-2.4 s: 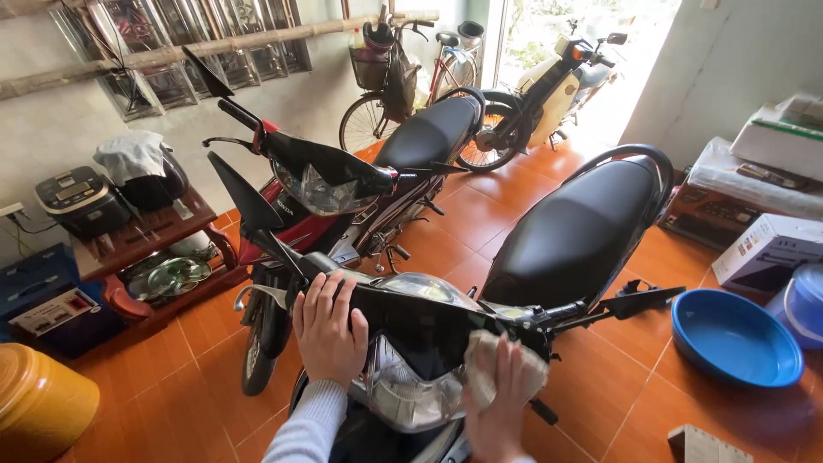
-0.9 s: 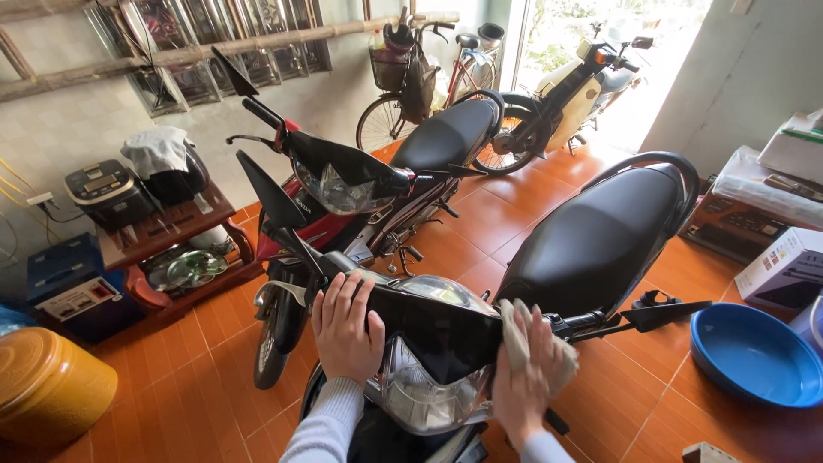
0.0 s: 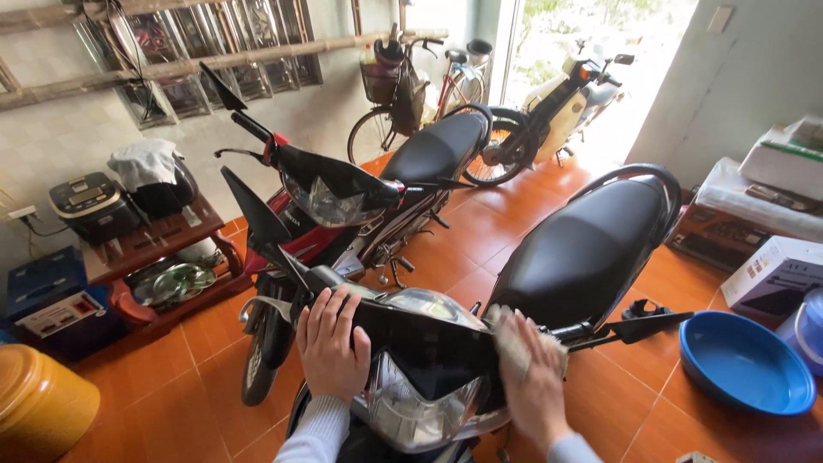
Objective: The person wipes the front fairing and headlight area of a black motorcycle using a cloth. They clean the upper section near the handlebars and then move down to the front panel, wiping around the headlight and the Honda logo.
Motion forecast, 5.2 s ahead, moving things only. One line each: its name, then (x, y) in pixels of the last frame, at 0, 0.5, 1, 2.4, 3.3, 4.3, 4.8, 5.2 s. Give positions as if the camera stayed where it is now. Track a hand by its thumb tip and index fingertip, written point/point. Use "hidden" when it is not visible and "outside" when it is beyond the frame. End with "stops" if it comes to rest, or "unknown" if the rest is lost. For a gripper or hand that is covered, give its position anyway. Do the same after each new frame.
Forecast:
beige cleaning cloth: (527, 345) (531, 335) (440, 338) (341, 301) (426, 340) (381, 332) (428, 365) (443, 365)
left hand: (358, 329)/(357, 297) (358, 326)/(358, 296) (357, 327)/(356, 295) (356, 320)/(352, 283) (451, 353)/(468, 324) (405, 349)/(411, 314) (438, 394)/(470, 363) (474, 395)/(494, 360)
right hand: (510, 363)/(506, 324) (511, 335)/(510, 309) (404, 367)/(398, 326) (462, 368)/(490, 302) (468, 412)/(491, 324) outside (461, 412)/(485, 320) (467, 407)/(488, 326)

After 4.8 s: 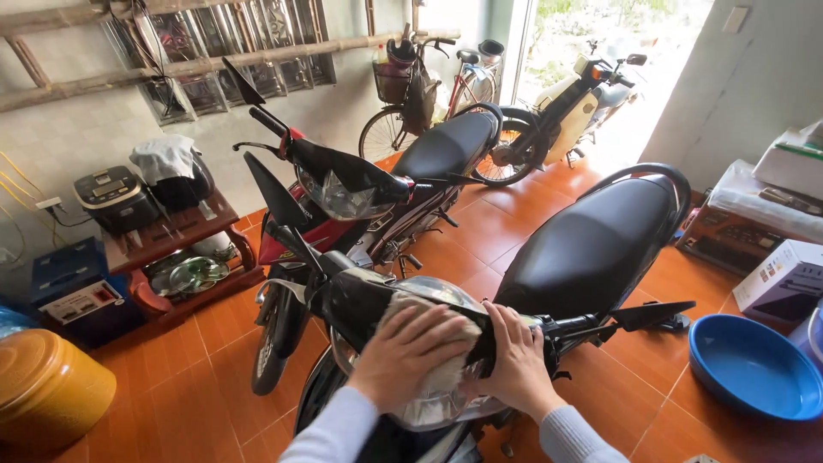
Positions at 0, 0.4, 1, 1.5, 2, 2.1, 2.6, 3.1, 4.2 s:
beige cleaning cloth: (431, 341) (445, 342) (345, 301) (355, 302) (357, 312) (358, 288) (355, 289) (358, 294) (360, 294)
left hand: (439, 369)/(470, 338) (473, 371)/(493, 338) (366, 316)/(366, 289) (390, 308)/(386, 273) (387, 330)/(381, 284) (389, 291)/(383, 263) (396, 292)/(388, 263) (393, 300)/(385, 264) (394, 297)/(379, 262)

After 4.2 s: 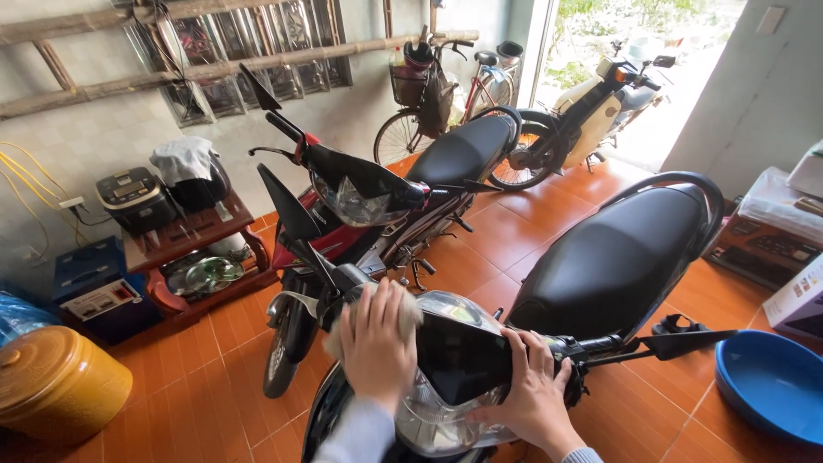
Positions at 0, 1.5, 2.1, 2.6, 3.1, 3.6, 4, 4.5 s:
beige cleaning cloth: (375, 319) (388, 355) (458, 356) (525, 372) (535, 396) (545, 382) (541, 397) (533, 404)
left hand: (410, 323)/(396, 285) (429, 368)/(406, 319) (509, 363)/(502, 326) (485, 334)/(490, 298) (383, 315)/(379, 289) stops
right hand: (467, 421)/(503, 331) (465, 419)/(503, 332) (522, 379)/(544, 337) (542, 353)/(524, 335) (495, 417)/(520, 377) (509, 394)/(540, 361) (500, 414)/(524, 377) (486, 425)/(510, 385)

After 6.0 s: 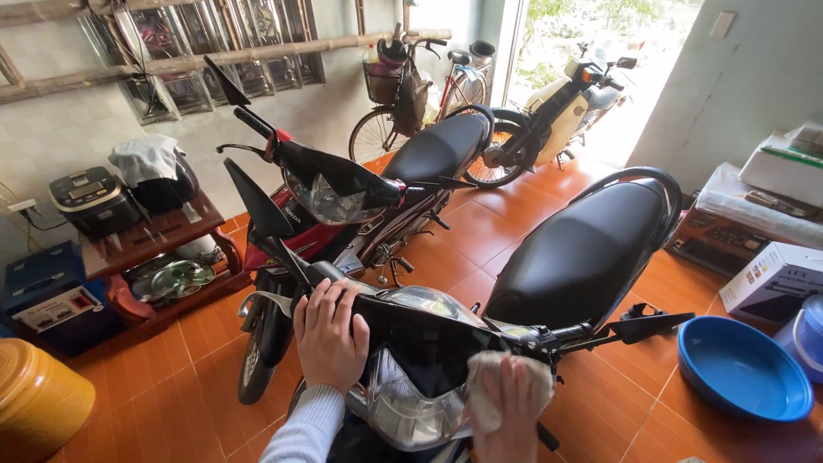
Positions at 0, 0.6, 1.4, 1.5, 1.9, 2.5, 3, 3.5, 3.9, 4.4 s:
beige cleaning cloth: (508, 387) (528, 338) (533, 338) (528, 343) (532, 338) (522, 384) (511, 394) (496, 402) (469, 369) (528, 359)
right hand: (469, 409)/(484, 368) (505, 335)/(514, 307) (517, 335)/(506, 307) (504, 349)/(511, 319) (516, 340)/(513, 314) (480, 404)/(513, 368) (469, 415)/(489, 378) (458, 412)/(480, 381) (446, 407)/(427, 382) (509, 380)/(514, 344)

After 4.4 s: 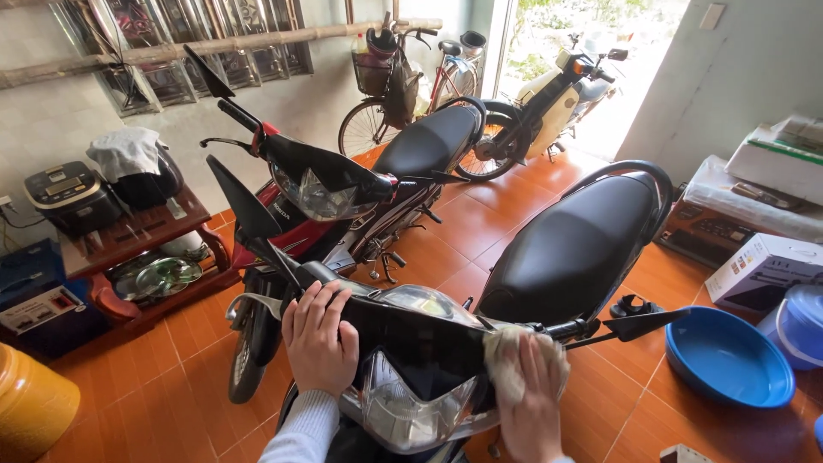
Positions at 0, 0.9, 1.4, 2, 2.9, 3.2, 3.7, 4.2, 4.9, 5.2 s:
beige cleaning cloth: (525, 360) (530, 338) (486, 365) (425, 348) (432, 353) (442, 364) (429, 366) (332, 287) (355, 336) (353, 313)
left hand: (342, 321)/(349, 292) (343, 323)/(350, 291) (342, 323)/(349, 292) (356, 313)/(350, 291) (463, 396)/(476, 345) (480, 386)/(497, 358) (431, 376)/(473, 357) (350, 304)/(334, 274) (395, 360)/(369, 315) (390, 323)/(372, 288)
right hand: (506, 382)/(511, 345) (512, 344)/(501, 307) (462, 407)/(456, 372) (454, 410)/(489, 319) (452, 407)/(484, 328) (455, 411)/(491, 328) (460, 408)/(487, 330) (460, 407)/(486, 329) (449, 415)/(481, 325) (448, 416)/(480, 329)

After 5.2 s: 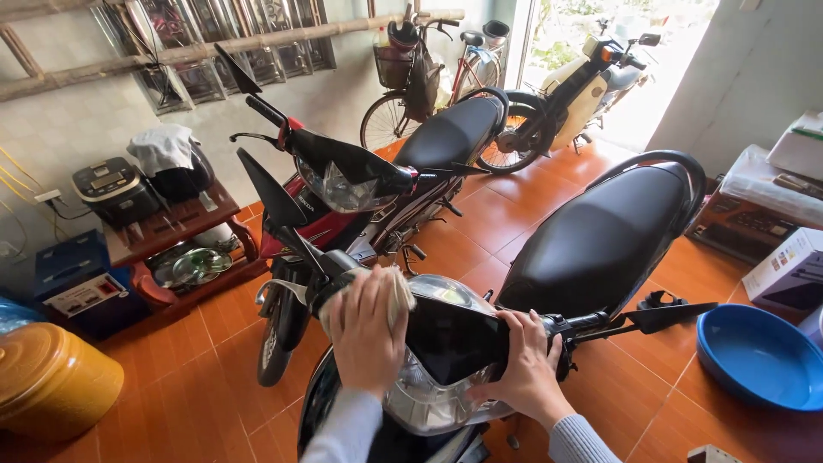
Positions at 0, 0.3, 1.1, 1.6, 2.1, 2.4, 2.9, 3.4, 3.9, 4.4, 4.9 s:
beige cleaning cloth: (373, 298) (373, 282) (373, 304) (331, 301) (318, 347) (397, 432) (388, 329) (392, 264) (375, 280) (371, 275) (420, 296)
left hand: (408, 307)/(391, 273) (401, 285)/(384, 265) (399, 317)/(380, 284) (345, 312)/(307, 292) (315, 335)/(327, 331) (364, 397)/(391, 395) (421, 338)/(411, 300) (414, 259)/(392, 273) (403, 283)/(393, 266) (392, 283)/(379, 265) (444, 294)/(424, 301)

